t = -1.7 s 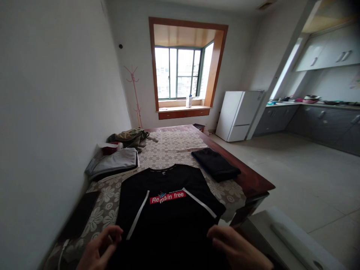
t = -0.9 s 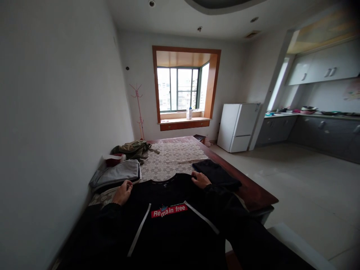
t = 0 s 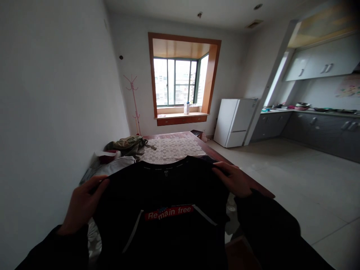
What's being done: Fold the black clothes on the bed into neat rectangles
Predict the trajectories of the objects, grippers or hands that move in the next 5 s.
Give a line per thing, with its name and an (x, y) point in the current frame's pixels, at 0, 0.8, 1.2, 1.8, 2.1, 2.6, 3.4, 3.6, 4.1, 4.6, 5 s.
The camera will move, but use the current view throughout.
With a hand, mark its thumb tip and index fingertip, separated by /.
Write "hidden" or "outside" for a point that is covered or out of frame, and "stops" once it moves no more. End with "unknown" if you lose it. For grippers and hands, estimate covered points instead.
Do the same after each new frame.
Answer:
black shirt with red logo: (166, 221) (170, 211) (167, 204) (167, 210) stops
left hand: (109, 182)/(109, 181) (130, 152)/(130, 154) (142, 174)/(144, 171) (145, 181)/(146, 173) (146, 179)/(146, 173) (153, 180)/(152, 173) (162, 179)/(152, 171) (161, 178)/(152, 171) (161, 179)/(160, 171) (164, 180)/(165, 174) (165, 181)/(165, 172)
right hand: (213, 170)/(211, 169) (199, 146)/(198, 146) (185, 171)/(182, 166) (182, 176)/(182, 168) (181, 177)/(181, 168) (178, 178)/(181, 168) (168, 181)/(170, 170) (166, 177)/(171, 168) (171, 176)/(167, 173) (167, 179)/(165, 174) (167, 179)/(165, 174)

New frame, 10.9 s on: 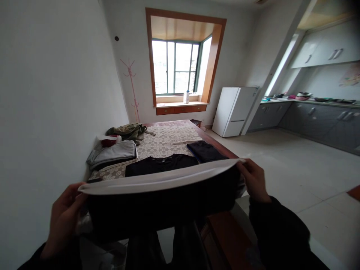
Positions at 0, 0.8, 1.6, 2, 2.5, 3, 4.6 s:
black shirt with red logo: (163, 197) (166, 184) (165, 184) (164, 185) (165, 184) (163, 183) (166, 185)
left hand: (88, 192)/(87, 186) (128, 157)/(124, 160) (126, 156)/(124, 158) (127, 157)/(125, 159) (128, 160)/(127, 158) (128, 159)/(126, 157) (112, 218)/(105, 220)

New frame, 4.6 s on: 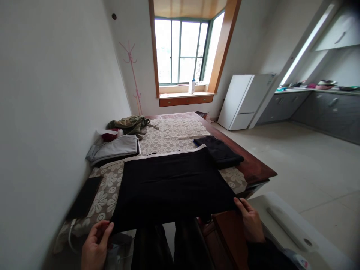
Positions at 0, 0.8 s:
left hand: (112, 227)/(105, 227) (116, 221)/(111, 221)
right hand: (233, 200)/(233, 205) (161, 242)/(156, 231)

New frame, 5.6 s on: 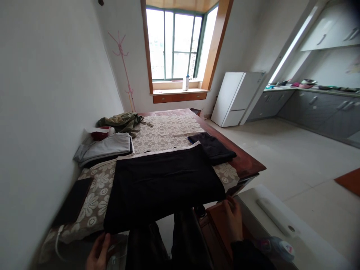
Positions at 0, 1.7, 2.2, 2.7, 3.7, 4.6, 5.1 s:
black shirt with red logo: (164, 187) (160, 205) (159, 180) (158, 181) (157, 183) (161, 183) (161, 183)
left hand: (110, 235)/(111, 234) (57, 259)/(85, 236) (114, 182)/(115, 173) (114, 180)/(115, 174) (105, 192)/(105, 181) (159, 180)/(159, 167) (158, 177)/(155, 167)
right hand: (226, 202)/(229, 199) (242, 202)/(237, 195) (203, 156)/(202, 155) (198, 157)/(199, 155) (206, 174)/(200, 166) (163, 178)/(163, 166) (169, 175)/(170, 163)

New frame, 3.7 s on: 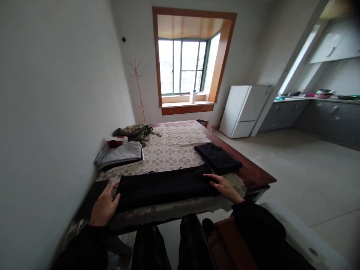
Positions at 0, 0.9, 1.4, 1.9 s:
left hand: (119, 191)/(119, 182) (166, 185)/(166, 173) (165, 182)/(162, 173) (140, 181)/(137, 173)
right hand: (211, 181)/(205, 174) (170, 183)/(169, 172) (175, 181)/(177, 170) (194, 176)/(195, 167)

